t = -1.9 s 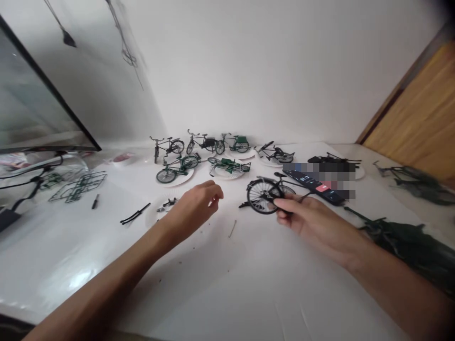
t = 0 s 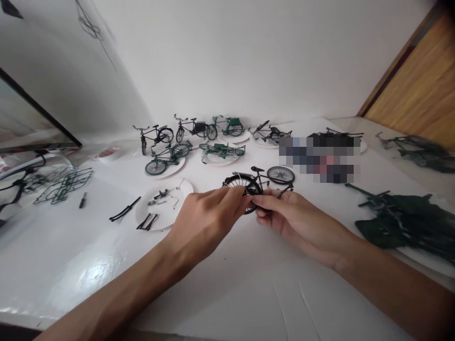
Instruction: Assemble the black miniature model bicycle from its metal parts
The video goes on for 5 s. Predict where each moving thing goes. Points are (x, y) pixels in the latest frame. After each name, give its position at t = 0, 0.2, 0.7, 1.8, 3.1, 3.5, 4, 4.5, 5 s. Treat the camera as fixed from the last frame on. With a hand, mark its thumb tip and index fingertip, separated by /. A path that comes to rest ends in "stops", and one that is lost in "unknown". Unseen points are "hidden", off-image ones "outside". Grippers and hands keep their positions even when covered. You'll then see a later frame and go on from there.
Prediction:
left hand: (244, 201)/(245, 194) (236, 198)/(243, 187) (220, 184)/(227, 186) (231, 194)/(236, 196) (239, 202)/(248, 200) stops

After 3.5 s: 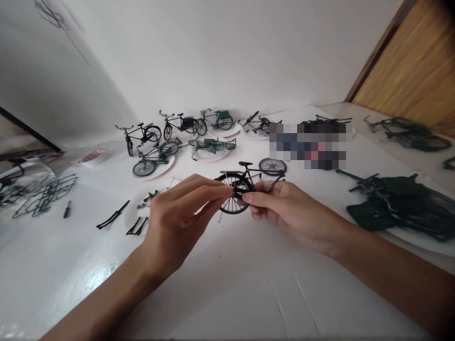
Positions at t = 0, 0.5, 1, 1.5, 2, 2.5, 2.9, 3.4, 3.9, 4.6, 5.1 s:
left hand: (227, 197)/(238, 194) (224, 200)/(238, 195) (226, 202)/(239, 196) (226, 200)/(237, 193) (221, 206)/(239, 197) (224, 206)/(240, 200) (228, 194)/(234, 193) (228, 201)/(237, 203) (229, 201)/(232, 178) (251, 237)/(236, 185) (248, 235)/(237, 184)
right hand: (242, 194)/(243, 198) (242, 193)/(244, 199) (241, 194)/(247, 201) (241, 195)/(247, 202) (240, 196)/(250, 208) (240, 197)/(249, 207) (240, 194)/(243, 200) (239, 194)/(246, 198) (243, 187)/(250, 197) (247, 197)/(247, 194) (245, 196)/(246, 187)

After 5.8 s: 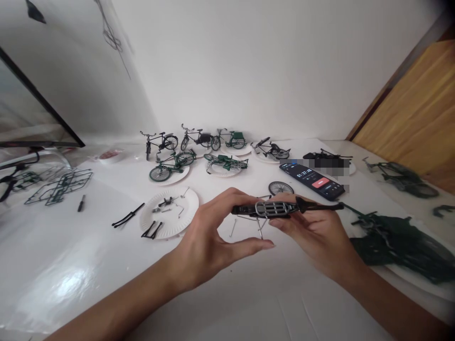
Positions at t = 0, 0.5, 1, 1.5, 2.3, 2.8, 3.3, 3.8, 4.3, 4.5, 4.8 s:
black model bicycle frame: (277, 208) (271, 207) (277, 203) (260, 207) (261, 199) (256, 199) (260, 207) (258, 197) (249, 205) stops
left hand: (273, 250)/(264, 205) (260, 225)/(264, 200) (246, 236)/(272, 203) (254, 216)/(255, 215) (263, 230)/(266, 206) (264, 229)/(262, 209) (270, 243)/(262, 217) (258, 219)/(250, 207) (252, 221)/(246, 228) stops
right hand: (266, 216)/(265, 210) (253, 219)/(246, 227) (269, 209)/(274, 235) (264, 225)/(275, 248) (271, 209)/(275, 236) (277, 218)/(276, 229) (273, 223)/(271, 231) (266, 215)/(275, 242) (261, 219)/(269, 240) (261, 219)/(275, 242) (266, 221)/(276, 242)

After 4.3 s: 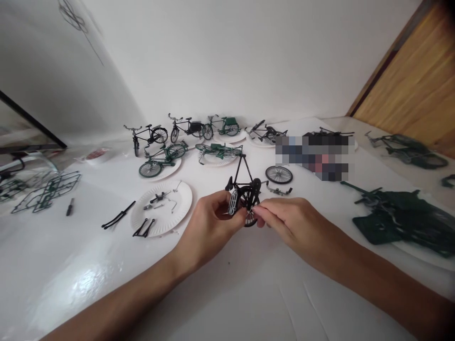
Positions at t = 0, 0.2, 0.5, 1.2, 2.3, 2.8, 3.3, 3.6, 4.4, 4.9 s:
black model bicycle frame: (243, 192) (242, 193) (243, 191) (243, 190) (243, 200) (244, 202) (241, 199) (240, 199) (240, 195) (236, 194)
left hand: (246, 209)/(241, 217) (244, 210)/(239, 218) (245, 208)/(241, 216) (244, 210)/(242, 214) (233, 202)/(227, 185) (233, 210)/(236, 206) (236, 208)/(235, 207) (236, 206)/(236, 206) (232, 203)/(232, 207) (234, 208)/(224, 212)
right hand: (256, 206)/(266, 228) (257, 206)/(272, 229) (261, 208)/(274, 229) (259, 208)/(269, 227) (257, 209)/(246, 201) (257, 211)/(255, 218) (250, 208)/(248, 215) (247, 207)/(245, 212) (257, 205)/(244, 208) (246, 200)/(242, 198)

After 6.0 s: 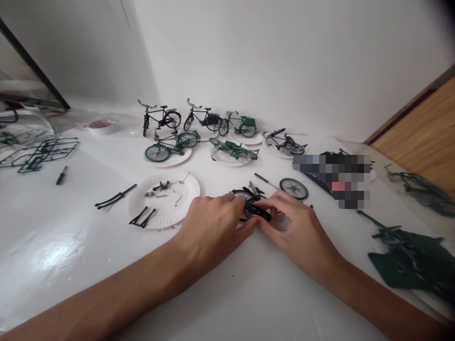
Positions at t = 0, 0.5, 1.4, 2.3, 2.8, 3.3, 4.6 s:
black model bicycle frame: (253, 204) (255, 201) (257, 197) (264, 195) (273, 197) (273, 201) (275, 200)
left hand: (249, 214)/(237, 215) (245, 208)/(243, 209) (241, 190)/(236, 186) (253, 199)/(256, 180) (262, 190)/(256, 178) (263, 186)/(252, 186) (261, 200)/(256, 200)
right hand: (259, 214)/(254, 208) (256, 211)/(252, 201) (285, 208)/(292, 213) (263, 209)/(271, 201) (268, 215)/(280, 218) (268, 216)/(283, 224) (270, 202)/(264, 205)

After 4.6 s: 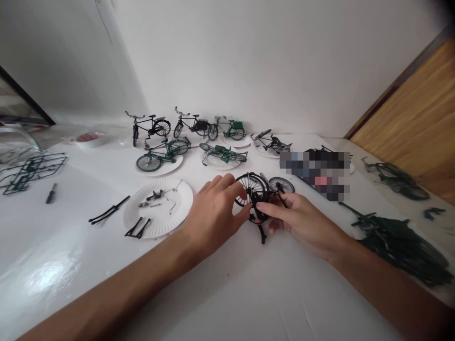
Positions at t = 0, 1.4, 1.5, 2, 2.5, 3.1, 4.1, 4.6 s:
black model bicycle frame: (262, 200) (248, 199) (247, 199) (259, 199) (268, 214) (264, 204) (258, 190) (269, 202)
left hand: (249, 201)/(245, 201) (237, 213)/(229, 219) (236, 211)/(230, 219) (237, 202)/(238, 202) (243, 211)/(243, 210) (243, 207)/(247, 214) (241, 203)/(239, 203) (237, 222)/(255, 210)
right hand: (257, 202)/(252, 205) (238, 205)/(242, 203) (239, 207)/(243, 203) (252, 214)/(256, 206) (271, 213)/(262, 214) (256, 213)/(267, 211) (257, 200)/(270, 173) (258, 228)/(257, 244)

